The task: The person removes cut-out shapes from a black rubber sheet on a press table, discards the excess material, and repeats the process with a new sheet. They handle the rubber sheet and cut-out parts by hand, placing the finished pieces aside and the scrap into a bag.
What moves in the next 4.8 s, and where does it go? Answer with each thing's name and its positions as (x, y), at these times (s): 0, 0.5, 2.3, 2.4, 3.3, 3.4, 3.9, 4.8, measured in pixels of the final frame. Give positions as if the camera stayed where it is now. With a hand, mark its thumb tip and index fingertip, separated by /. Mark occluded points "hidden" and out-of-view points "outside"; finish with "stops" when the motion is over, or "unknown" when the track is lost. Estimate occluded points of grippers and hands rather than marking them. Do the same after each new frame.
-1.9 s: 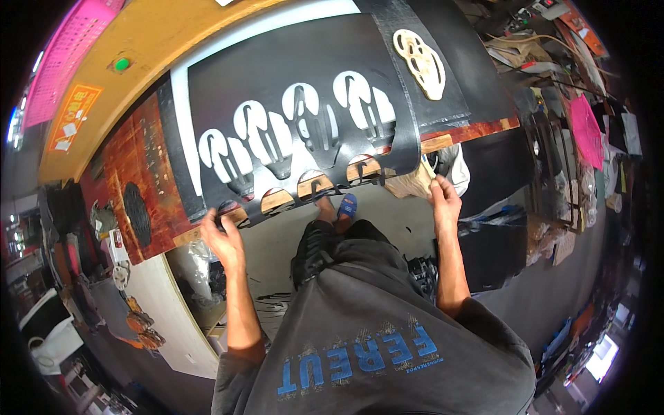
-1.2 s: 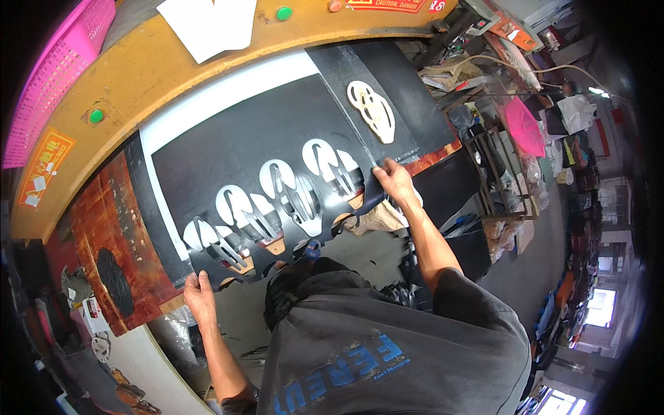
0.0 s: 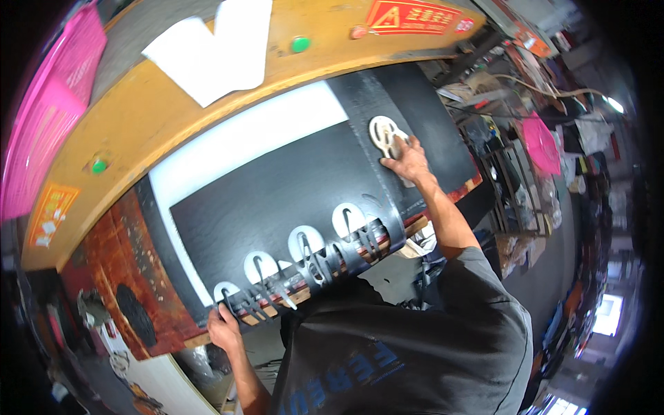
left hand: (221, 305)/(217, 309) (216, 300)/(210, 303) (423, 210)/(425, 200) (423, 209)/(425, 200) (423, 208)/(425, 199) (423, 209)/(425, 199) (424, 208)/(427, 199) (437, 207)/(436, 193)
right hand: (384, 163)/(397, 137) (445, 183)/(448, 178) (482, 48)/(487, 45) (482, 48)/(487, 45) (482, 48)/(487, 45) (482, 48)/(487, 46) (482, 48)/(486, 46) (475, 79)/(474, 73)

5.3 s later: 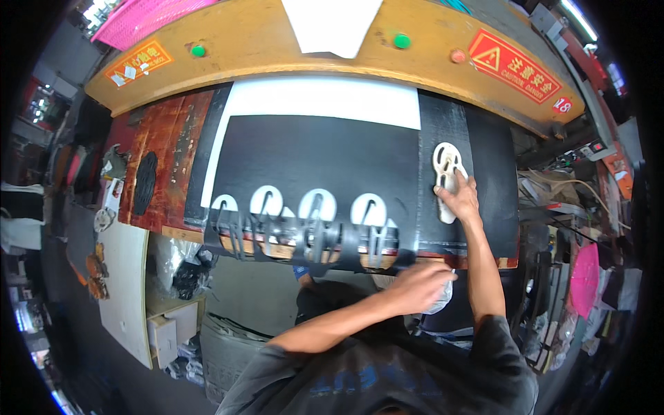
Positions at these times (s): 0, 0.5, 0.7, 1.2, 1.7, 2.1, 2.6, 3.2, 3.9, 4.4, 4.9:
cream sole-shaped cutting die: (449, 179) (451, 175) (383, 157) (253, 149) (257, 158) (264, 131) (264, 131) (264, 131) (264, 131) (266, 151) (281, 155)
red wooden sliding press table: (311, 176) (311, 176) (311, 176) (311, 176) (290, 189) (291, 171) (306, 134) (288, 147) (288, 146) (286, 185) (286, 185)
black slotted rubber cut-out: hidden hidden hidden hidden hidden hidden hidden hidden hidden (245, 145) (243, 170)
left hand: (435, 284)/(445, 271) (172, 256)/(174, 252) (178, 240)/(180, 234) (187, 219)/(191, 213) (194, 225)/(198, 220) (197, 193)/(201, 189) (232, 113)/(227, 120) (227, 116)/(222, 122) (218, 139)/(219, 144) (236, 191)/(230, 199) (245, 193)/(251, 202)
right hand: (439, 188)/(460, 171) (443, 172)/(464, 155) (373, 152)/(396, 132) (240, 155)/(264, 132) (244, 156)/(268, 140) (310, 157)/(325, 157) (401, 80)/(422, 80) (334, 118)/(341, 120) (298, 134)/(311, 124) (249, 151)/(259, 131) (271, 152)/(285, 137)

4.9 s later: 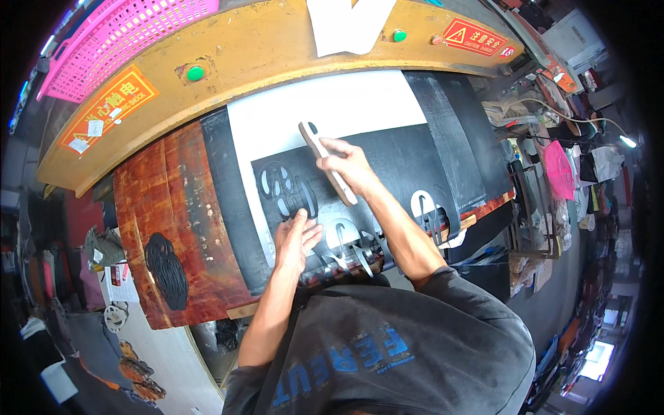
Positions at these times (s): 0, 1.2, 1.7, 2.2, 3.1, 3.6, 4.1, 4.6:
cream sole-shaped cutting die: (327, 163) (341, 177) (341, 177) (341, 177) (337, 176) (324, 181) (365, 127) (365, 127)
red wooden sliding press table: (316, 192) (316, 192) (316, 192) (316, 192) (316, 192) (316, 192) (325, 184) (342, 159)
black slotted rubber cut-out: (287, 191) (327, 74) (253, 156) (129, 266) (166, 269) stops
left hand: (304, 212)/(306, 218) (305, 230)/(302, 238) (301, 242)/(304, 249) (287, 270)/(292, 274) (299, 248)/(303, 256) (296, 250)/(300, 258) (321, 230)/(319, 240) (322, 172)/(317, 173)
right hand: (323, 162)/(320, 145) (337, 50)/(334, 53) (238, 119)/(237, 123) (134, 279)/(125, 266) (332, 193)/(339, 162) (326, 200)/(326, 173) (422, 157)/(421, 153) (427, 64)/(430, 54)

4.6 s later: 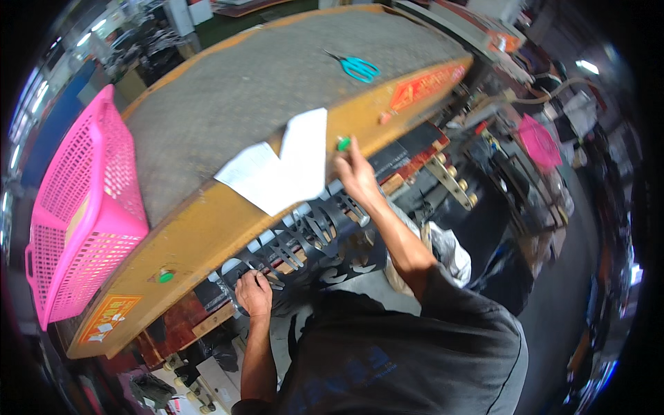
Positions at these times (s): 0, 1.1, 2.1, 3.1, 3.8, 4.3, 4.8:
cream sole-shaped cutting die: (276, 262) (276, 262) (380, 280) (355, 275) (363, 289) (368, 298) (388, 318)
red wooden sliding press table: (285, 241) (295, 275) (329, 306) (344, 298) (362, 329) (352, 336) (362, 351)
left hand: (261, 274)/(258, 274) (299, 309)/(294, 309) (364, 327)/(351, 314) (349, 327)/(347, 322) (360, 332)/(353, 335) (391, 352)/(376, 351) (409, 365)/(397, 364)
right hand: (344, 161)/(352, 140) (325, 269)/(322, 239) (381, 291)/(376, 267) (408, 268)/(407, 252) (417, 307)/(412, 296) (378, 312)/(377, 285) (393, 329)/(390, 314)

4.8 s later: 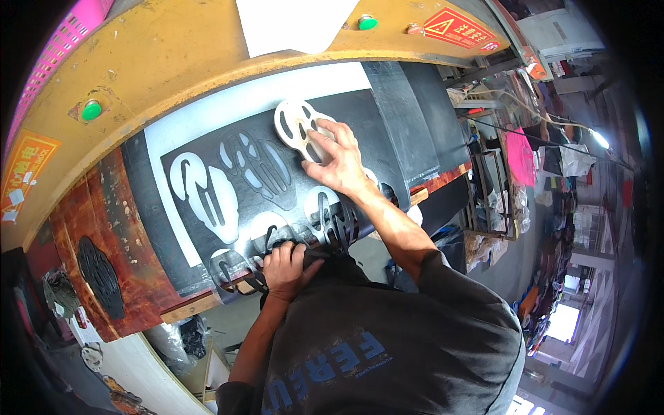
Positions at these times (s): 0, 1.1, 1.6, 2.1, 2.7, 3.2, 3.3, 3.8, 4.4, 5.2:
cream sole-shaped cutting die: (307, 137) hidden hidden (322, 185) (364, 242) (449, 249) (459, 254) (464, 256) (463, 253) (383, 240)
red wooden sliding press table: (259, 187) (276, 197) (279, 204) (287, 223) (298, 238) stops
left hand: (320, 262)/(303, 247) (288, 225)/(269, 219) (284, 227)/(265, 223) (308, 272)/(289, 267) (341, 290)/(339, 294) (381, 283)/(380, 278) (400, 275)/(405, 263) (381, 307)/(382, 302) (371, 304)/(371, 302) (353, 299)/(353, 296)
right hand: (310, 169)/(311, 137) (375, 165)/(407, 131) (350, 189)/(354, 188) (370, 235)/(372, 225) (373, 264)/(360, 234) (449, 272)/(453, 244) (457, 272)/(463, 246) (473, 260)/(468, 247) (473, 257)/(464, 243) (389, 255)/(393, 235)

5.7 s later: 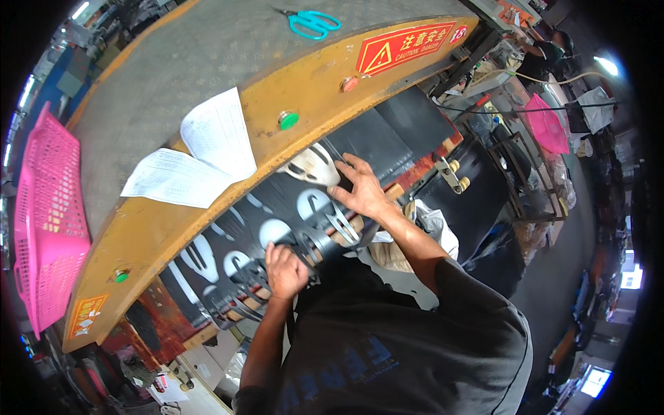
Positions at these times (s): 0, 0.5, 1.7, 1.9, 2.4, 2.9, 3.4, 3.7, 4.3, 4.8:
cream sole-shaped cutting die: (312, 165) (319, 169) (296, 153) (315, 161) (323, 177) (331, 193) (338, 208) (382, 240) (528, 238) (494, 242)
red wooden sliding press table: (265, 226) (276, 234) (268, 227) (271, 230) (290, 240) (285, 244) (294, 270) (309, 277) stops
left hand: (301, 260)/(298, 256) (308, 262)/(300, 256) (313, 255)/(303, 253) (308, 252)/(298, 250) (299, 250)/(288, 254) (302, 254)/(291, 255) (356, 273)/(353, 270) (383, 284)/(378, 287) (374, 282)/(371, 285) (364, 280)/(360, 284)
right hand: (333, 191)/(339, 163) (338, 193)/(342, 167) (310, 171)/(311, 149) (341, 182)/(341, 161) (353, 198)/(355, 175) (362, 192)/(362, 180) (360, 238)/(355, 201) (386, 256)/(366, 232) (539, 234)/(517, 219) (511, 238)/(488, 233)

